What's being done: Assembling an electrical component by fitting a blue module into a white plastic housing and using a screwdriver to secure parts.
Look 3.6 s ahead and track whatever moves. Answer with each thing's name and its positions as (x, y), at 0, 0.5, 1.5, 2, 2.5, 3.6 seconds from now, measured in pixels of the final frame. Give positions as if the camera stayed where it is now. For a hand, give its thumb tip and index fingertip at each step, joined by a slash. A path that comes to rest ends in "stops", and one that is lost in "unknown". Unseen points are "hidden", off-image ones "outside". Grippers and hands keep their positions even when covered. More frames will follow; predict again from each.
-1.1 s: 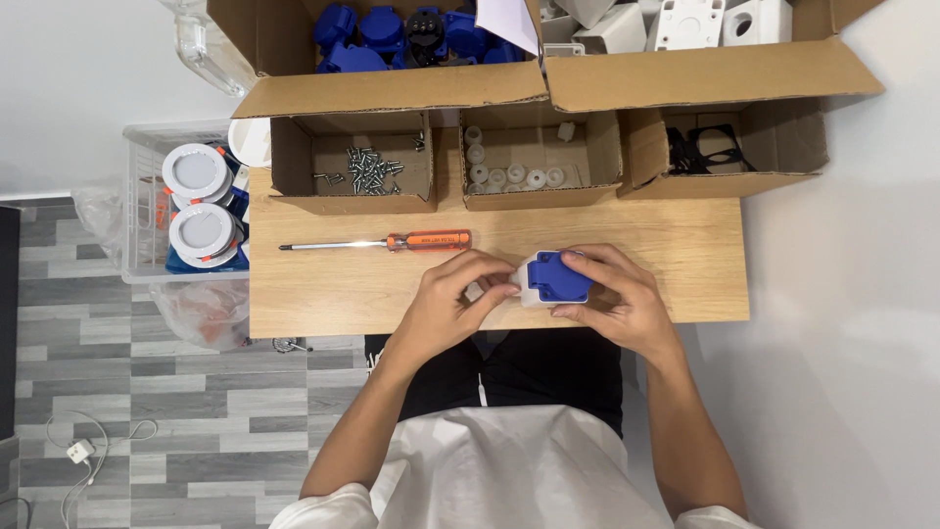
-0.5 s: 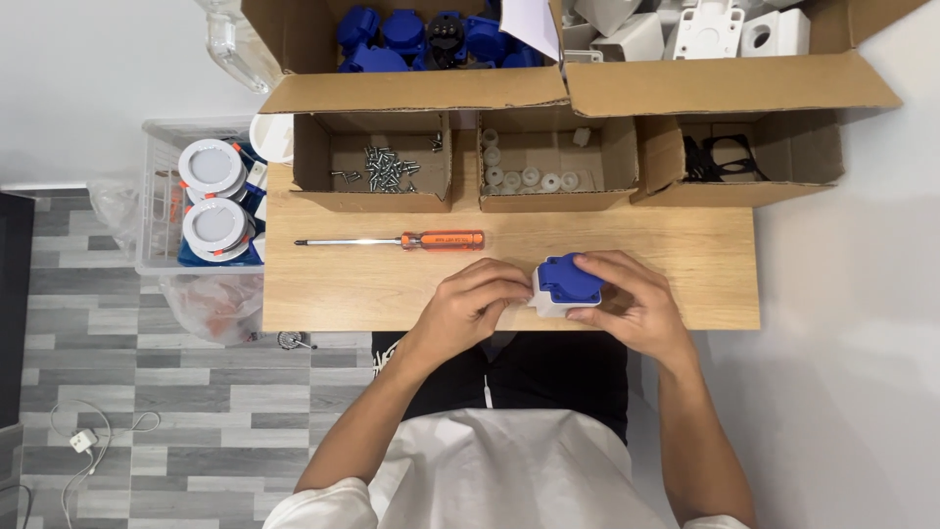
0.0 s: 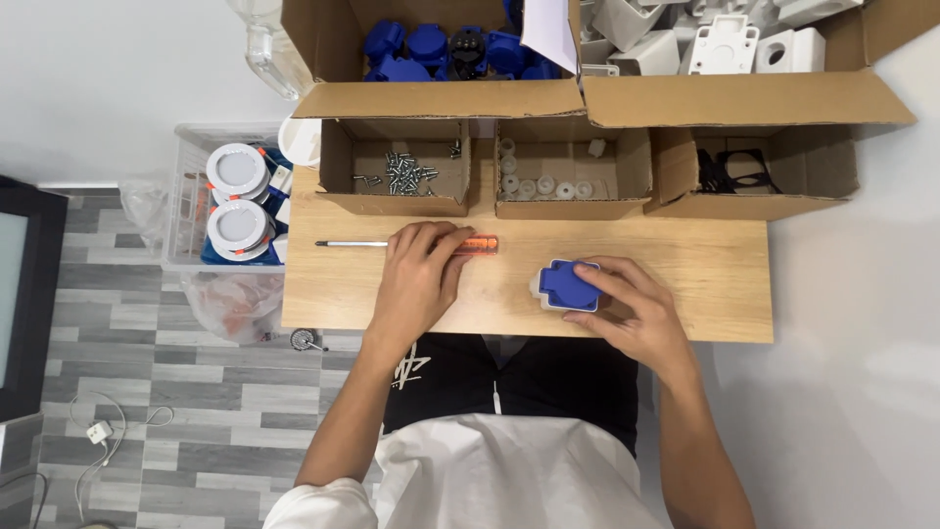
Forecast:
white housing with blue module: (567, 287) (555, 283) (556, 288) (545, 284) (539, 280) (537, 287)
orange-handled screwdriver: (411, 244) (445, 281) (459, 163) (464, 161) (530, 187) (595, 249)
small metal screw: hidden hidden hidden hidden (422, 167) (425, 224)
left hand: (467, 255)/(472, 234) (499, 301)/(511, 290) (573, 312)/(570, 263) (556, 303)/(559, 257) (534, 294)/(521, 246) (435, 228)/(428, 211)
right hand: (569, 313)/(576, 266) (546, 340)/(574, 271) (499, 172)/(507, 149) (507, 170)/(515, 145) (582, 197)/(604, 173) (695, 255)/(717, 234)

